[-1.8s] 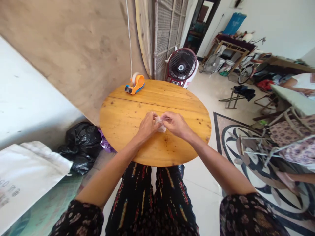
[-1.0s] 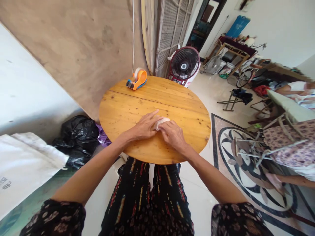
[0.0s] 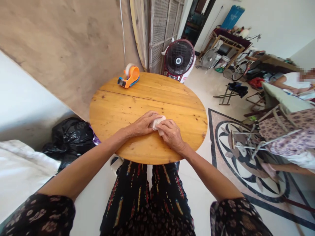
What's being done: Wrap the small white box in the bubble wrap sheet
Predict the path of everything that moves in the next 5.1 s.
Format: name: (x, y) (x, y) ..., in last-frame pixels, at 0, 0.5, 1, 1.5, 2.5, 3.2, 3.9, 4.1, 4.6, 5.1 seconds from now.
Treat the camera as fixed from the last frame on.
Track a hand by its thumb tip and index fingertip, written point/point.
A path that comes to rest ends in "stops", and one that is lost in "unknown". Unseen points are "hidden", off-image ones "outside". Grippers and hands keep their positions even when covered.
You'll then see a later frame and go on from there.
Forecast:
small white box in bubble wrap: (158, 125) (159, 124) (159, 120) stops
left hand: (156, 127)/(163, 117) (156, 127)/(159, 118) (159, 119)/(156, 120) (160, 116)/(157, 106) (160, 117)/(156, 114) (160, 116)/(156, 105) (162, 118)/(159, 104) stops
right hand: (160, 129)/(155, 128) (161, 119)/(157, 119) (160, 122)/(157, 113) (163, 113)/(161, 107) (164, 111)/(164, 112) (160, 117)/(161, 107) (165, 114)/(164, 106) (164, 116)/(164, 107) stops

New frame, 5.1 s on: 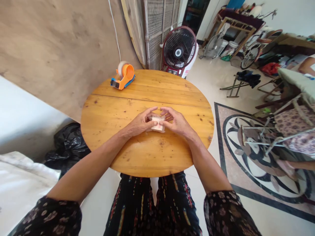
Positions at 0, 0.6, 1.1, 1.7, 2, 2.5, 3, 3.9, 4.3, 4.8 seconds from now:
left hand: (158, 123)/(157, 108) (158, 123)/(158, 109) (159, 123)/(159, 110) (159, 123)/(162, 117) (158, 123)/(161, 118) (159, 122)/(159, 120) stops
right hand: (160, 122)/(159, 109) (160, 122)/(159, 107) (160, 120)/(158, 117) (160, 118)/(156, 118) (159, 119)/(156, 119) (159, 121)/(155, 122) (160, 122)/(155, 123) (161, 124)/(156, 123) (160, 120)/(160, 114) (160, 119)/(160, 114)

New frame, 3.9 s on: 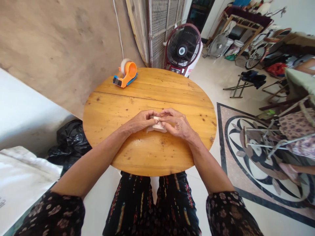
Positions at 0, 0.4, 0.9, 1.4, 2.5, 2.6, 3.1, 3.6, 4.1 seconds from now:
left hand: (160, 122)/(160, 119) (159, 122)/(160, 118) (161, 122)/(160, 119) (156, 113)/(158, 108) (157, 122)/(161, 116) (158, 121)/(161, 116) (160, 118)/(159, 118) (157, 111)/(157, 111) (157, 114)/(156, 113)
right hand: (163, 123)/(158, 122) (162, 119)/(163, 113) (162, 118)/(162, 113) (166, 114)/(165, 111) (160, 129)/(159, 112) (160, 128)/(159, 111) (161, 128)/(159, 112) (160, 127)/(158, 112) (158, 131)/(158, 111)

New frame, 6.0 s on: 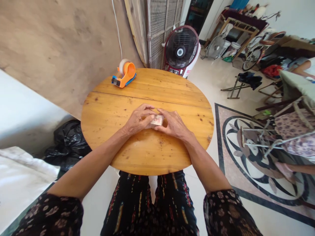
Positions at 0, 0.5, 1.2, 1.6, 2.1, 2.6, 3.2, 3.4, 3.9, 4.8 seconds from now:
left hand: (154, 116)/(157, 116) (155, 123)/(159, 116) (145, 107)/(147, 99) (147, 109)/(150, 105) (148, 111)/(151, 105) (150, 112)/(153, 109) (153, 116)/(157, 116) (154, 119)/(157, 118) (148, 119)/(152, 105) (152, 127)/(156, 107)

